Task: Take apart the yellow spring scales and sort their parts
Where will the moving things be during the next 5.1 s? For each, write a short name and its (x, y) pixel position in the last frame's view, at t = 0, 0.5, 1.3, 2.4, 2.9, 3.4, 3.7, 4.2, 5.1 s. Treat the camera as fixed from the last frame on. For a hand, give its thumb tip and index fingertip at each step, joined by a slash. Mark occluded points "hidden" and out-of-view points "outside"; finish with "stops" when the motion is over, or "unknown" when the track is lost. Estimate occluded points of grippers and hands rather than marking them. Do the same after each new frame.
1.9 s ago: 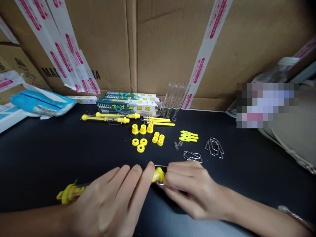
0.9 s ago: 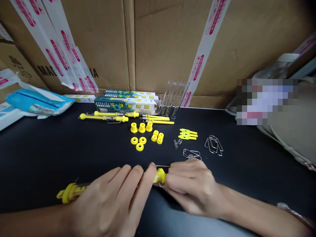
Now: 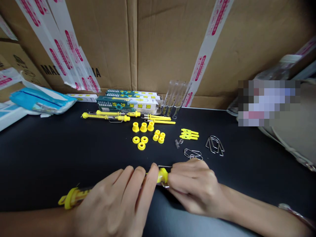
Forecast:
yellow spring scale with clear tube: (115, 188) (113, 191) (112, 197) (112, 188) (113, 166) (120, 162) (117, 168) stops
bent metal wire handle: (167, 177) (167, 177) (167, 179) (169, 177) (165, 161) (166, 166) (165, 166) (169, 162) (218, 131)
yellow flanged end cap: (162, 176) (163, 176) (162, 178) (161, 176) (154, 161) (158, 163) (157, 165) (155, 160) (154, 163)
left hand: (143, 190)/(153, 173) (142, 192)/(155, 169) (144, 191)/(154, 171) (148, 188)/(151, 169) (135, 163)/(148, 154) (142, 166)/(152, 156) (142, 170)/(153, 158) (140, 165)/(151, 156) (147, 165)/(150, 158)
right hand: (171, 179)/(190, 204) (171, 179)/(190, 204) (163, 187)/(189, 199) (162, 187)/(173, 196) (167, 171)/(164, 162) (162, 153)/(165, 167) (162, 154)/(164, 168) (168, 153)/(166, 163) (218, 125)/(219, 127)

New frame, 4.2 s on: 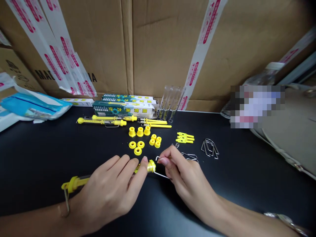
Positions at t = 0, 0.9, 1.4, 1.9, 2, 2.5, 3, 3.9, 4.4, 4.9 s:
yellow spring scale with clear tube: (110, 176) (110, 176) (109, 177) (109, 177) (109, 177) (110, 178) (109, 178) (120, 172) (125, 171) (124, 167)
bent metal wire handle: (165, 168) (212, 135) (212, 145) (210, 148) (210, 148) (207, 148) (200, 149) (199, 147) stops
yellow flanged end cap: (151, 167) (150, 169) (149, 169) (149, 169) (149, 169) (149, 169) (149, 169) (155, 171) (160, 167) (164, 162)
left hand: (136, 172)/(147, 162) (143, 172)/(146, 164) (142, 172)/(144, 166) (142, 173)/(143, 166) (142, 172)/(144, 166) (141, 171)/(144, 165) (141, 171)/(143, 166) (145, 175)/(149, 165) (150, 175)/(140, 168) (145, 169)/(135, 168)
right hand: (164, 158)/(163, 168) (212, 129)/(213, 131) (207, 138)/(209, 142) (205, 138)/(202, 139) (207, 138)/(202, 135) (204, 143)/(199, 140) (197, 141)/(194, 142) (152, 176)/(152, 171) (158, 172)/(157, 162) (165, 166)/(168, 165)

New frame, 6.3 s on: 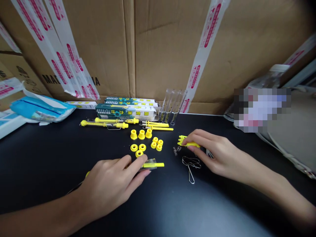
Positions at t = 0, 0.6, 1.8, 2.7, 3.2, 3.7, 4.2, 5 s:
yellow spring scale with clear tube: (125, 170) (125, 171) (125, 172) (125, 172) (125, 172) (126, 174) (126, 177) (128, 179)
yellow flanged end cap: (192, 145) (193, 145) (201, 144) (197, 151) (198, 149) (182, 150) (168, 148) (131, 139)
small metal coil spring: hidden (185, 154) (186, 151) (179, 152) (178, 152) hidden hidden hidden
left hand: (146, 172)/(145, 160) (146, 172)/(144, 161) (146, 172)/(144, 164) (144, 173)/(145, 165) (144, 172)/(145, 165) (146, 175)/(146, 168) (147, 178)/(146, 171) (145, 179)/(145, 169)
right hand: (190, 147)/(184, 148) (191, 148)/(181, 143) (190, 149)/(190, 152) (187, 154)/(183, 157) (189, 152)/(182, 154) (186, 154)/(169, 147) (168, 151)/(160, 145) (131, 139)/(126, 135)

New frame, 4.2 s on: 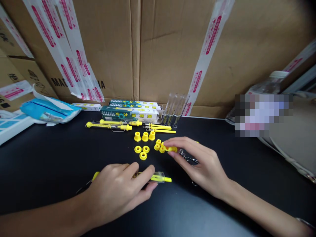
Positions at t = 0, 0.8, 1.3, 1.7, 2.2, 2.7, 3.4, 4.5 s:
yellow spring scale with clear tube: (132, 178) (133, 179) (133, 178) (133, 177) (133, 178) (132, 176) (132, 176) (151, 163)
yellow flanged end cap: (172, 149) (136, 140) stops
left hand: (152, 179)/(151, 172) (150, 180)/(150, 170) (151, 181)/(149, 171) (149, 179)/(147, 172) (150, 179)/(146, 173) (148, 177)/(147, 169) (142, 175)/(144, 171) (136, 165)/(143, 156)
right hand: (173, 153)/(165, 147) (136, 140)/(131, 137) (147, 135)/(137, 125) (147, 140)/(145, 133) (145, 138)/(142, 134) (142, 138)/(140, 128) (157, 158)/(149, 152) (178, 162)/(172, 153)

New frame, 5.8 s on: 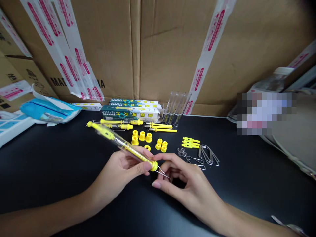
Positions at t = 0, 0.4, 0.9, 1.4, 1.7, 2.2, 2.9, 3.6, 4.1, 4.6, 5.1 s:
yellow spring scale with clear tube: (124, 145) (127, 158) (127, 163) (127, 163) (127, 158) (133, 151) (139, 142) (178, 156) (184, 157) (181, 157) (186, 164)
left hand: (154, 164)/(152, 158) (155, 176)/(153, 166) (158, 182)/(146, 175) (158, 170)/(139, 173) (157, 164)/(141, 171) (162, 159)/(151, 165) (143, 147)/(152, 159) (164, 169)/(164, 168) (166, 176)/(161, 168) (163, 171)/(164, 180) (159, 171)/(159, 187)
right hand: (153, 183)/(152, 162) (154, 181)/(152, 177) (154, 188)/(156, 192) (151, 189)/(163, 199) (149, 184)/(167, 197) (151, 174)/(157, 189) (151, 173)/(147, 170) (163, 166)/(158, 162) (166, 165)/(166, 160) (168, 163)/(162, 158) (165, 170)/(159, 165)

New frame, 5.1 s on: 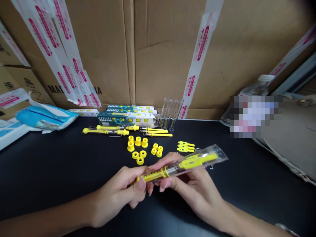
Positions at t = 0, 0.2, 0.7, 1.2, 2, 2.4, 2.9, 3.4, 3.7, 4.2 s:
yellow spring scale with clear tube: (178, 169) (179, 168) (173, 161) (176, 165) (200, 194) (199, 198) (203, 206) (178, 148) (174, 149) (181, 141)
left hand: (152, 176)/(153, 194) (151, 178)/(152, 198) (150, 177)/(148, 181) (149, 183)/(149, 192) (160, 200)/(152, 204) (153, 178)/(152, 212) (158, 170)/(144, 204) (157, 173)/(159, 184) (157, 174)/(165, 175) (157, 169)/(161, 179)
right hand: (158, 175)/(152, 170) (159, 176)/(153, 171) (161, 168)/(158, 162) (161, 175)/(157, 169) (154, 194)/(167, 196) (154, 194)/(166, 198) (152, 200)/(165, 198) (169, 161)/(162, 151) (172, 152)/(166, 135) (178, 149)/(174, 128)

